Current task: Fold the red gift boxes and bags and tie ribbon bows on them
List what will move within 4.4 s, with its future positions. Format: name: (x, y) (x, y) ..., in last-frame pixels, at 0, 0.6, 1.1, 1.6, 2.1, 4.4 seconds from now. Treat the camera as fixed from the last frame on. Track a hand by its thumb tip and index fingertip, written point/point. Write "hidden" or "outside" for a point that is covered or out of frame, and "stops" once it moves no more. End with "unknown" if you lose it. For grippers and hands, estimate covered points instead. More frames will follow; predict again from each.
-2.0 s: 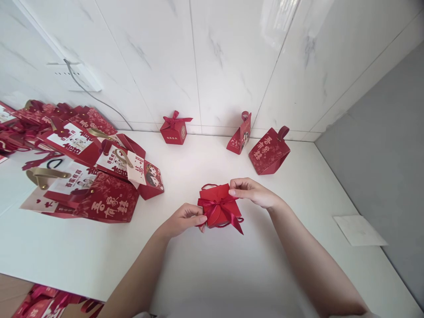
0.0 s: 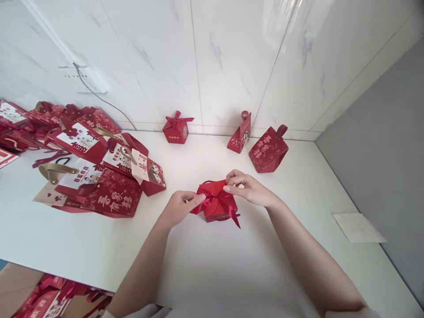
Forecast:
left hand: (203, 197)/(197, 211) (212, 200)/(206, 207) (212, 198)/(211, 204) (213, 200)/(210, 205) (213, 204)/(204, 215) unknown
right hand: (225, 189)/(231, 195) (225, 187)/(226, 195) (226, 185)/(230, 194) (227, 185)/(230, 194) (231, 177)/(227, 189) (235, 208)/(229, 208)

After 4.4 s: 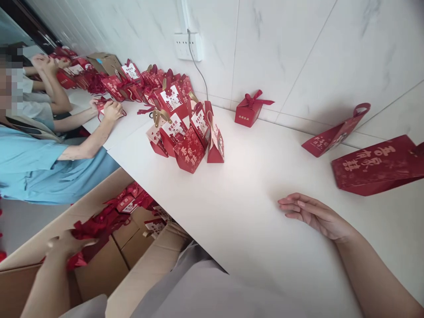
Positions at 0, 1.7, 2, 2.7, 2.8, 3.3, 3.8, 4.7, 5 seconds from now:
red square gift box with ribbon bow: (248, 111) (248, 111) (248, 111) (262, 119) (264, 120) (289, 188) (297, 188) (297, 192) (288, 191)
right hand: (298, 202)/(288, 199) (298, 192)/(289, 192) (296, 186)/(288, 188) (306, 179)/(297, 182) (322, 174)/(312, 178) (345, 173)/(330, 176) (333, 188)/(321, 185) (333, 195)/(323, 195) (325, 199)/(315, 198)

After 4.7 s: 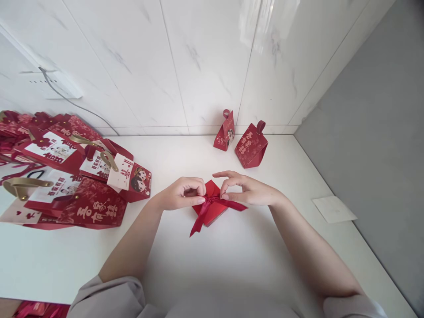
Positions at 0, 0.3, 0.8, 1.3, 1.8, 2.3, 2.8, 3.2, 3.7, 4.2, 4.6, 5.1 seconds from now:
left hand: (205, 200)/(196, 202) (206, 200)/(196, 205) (206, 200)/(201, 204) (208, 196)/(200, 204) (204, 197)/(196, 204) (204, 198)/(195, 203) (203, 198)/(192, 204) (205, 193)/(203, 196) (205, 200)/(186, 212) (204, 204)/(197, 213) stops
right hand: (225, 198)/(223, 199) (222, 205)/(220, 204) (224, 203)/(225, 207) (224, 190)/(229, 197) (224, 194)/(232, 199) (224, 193)/(233, 199) (223, 195)/(235, 200) (226, 199)/(230, 201) (227, 192)/(228, 201) (227, 189)/(235, 197) (227, 189)/(234, 197) (227, 186)/(234, 194)

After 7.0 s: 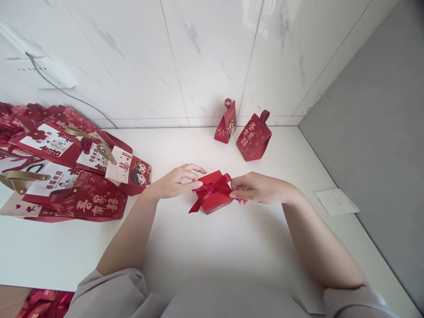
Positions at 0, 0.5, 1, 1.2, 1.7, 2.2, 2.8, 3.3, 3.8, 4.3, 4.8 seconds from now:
red square gift box with ribbon bow: (214, 192) (212, 191) (213, 193) (211, 192) (202, 191) (202, 190) (205, 191) (212, 193) stops
left hand: (204, 184)/(199, 194) (201, 183)/(196, 194) (202, 183)/(200, 192) (202, 180)/(199, 190) (198, 182)/(186, 190) (197, 181)/(183, 186) (202, 181)/(189, 188) (209, 183)/(198, 192) (204, 182)/(193, 189) (204, 189)/(195, 190) (202, 187)/(194, 192)
right hand: (232, 196)/(240, 201) (243, 197)/(249, 196) (238, 195)/(236, 190) (233, 205)/(220, 194) (226, 185)/(219, 188) (225, 190)/(231, 194) (234, 195)/(246, 202) (220, 177)/(219, 179) (221, 180)/(230, 187) (222, 181)/(233, 187) (226, 177)/(232, 188)

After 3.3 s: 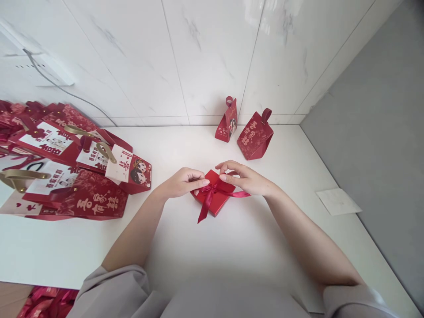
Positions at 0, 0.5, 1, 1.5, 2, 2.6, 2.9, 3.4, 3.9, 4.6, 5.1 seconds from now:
red square gift box with ribbon bow: (213, 193) (212, 191) (211, 191) (211, 191) (211, 190) (212, 190) (216, 191) (219, 200) (217, 198) (212, 195) (210, 195)
left hand: (211, 183)/(199, 191) (205, 181)/(194, 188) (205, 188)/(196, 190) (203, 186)/(195, 192) (203, 184)/(193, 189) (204, 183)/(197, 188) (215, 184)/(214, 186) (219, 195)/(216, 198) (203, 190)/(216, 178) (199, 184)/(208, 178) (199, 179)/(193, 183)
right hand: (222, 176)/(220, 179) (223, 179)/(231, 187) (224, 180)/(235, 187) (227, 177)/(233, 188) (224, 181)/(232, 188) (227, 181)/(234, 189) (227, 171)/(231, 188) (222, 171)/(226, 187) (230, 167)/(222, 177) (230, 188)/(218, 171) (224, 180)/(216, 175)

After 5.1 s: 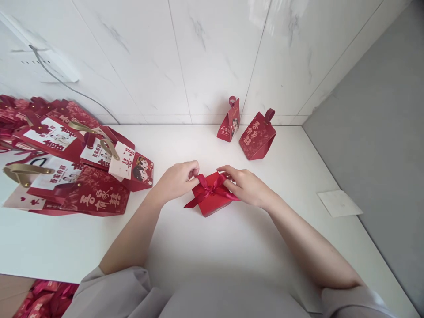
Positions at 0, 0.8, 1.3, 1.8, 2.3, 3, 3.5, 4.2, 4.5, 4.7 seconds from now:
red square gift box with ribbon bow: (212, 193) (215, 186) stops
left hand: (201, 177)/(195, 181) (200, 176)/(208, 171) (204, 178)/(208, 182) (198, 176)/(199, 180) (195, 178)/(186, 185) (196, 177)/(188, 186) stops
right hand: (225, 178)/(218, 173) (240, 176)/(236, 177) (226, 183)/(225, 184) (228, 183)/(230, 186) (231, 184)/(235, 187) (227, 186)/(234, 195) (230, 185)/(224, 181) (226, 182)/(232, 189) (228, 181)/(235, 193) (234, 184)/(242, 197)

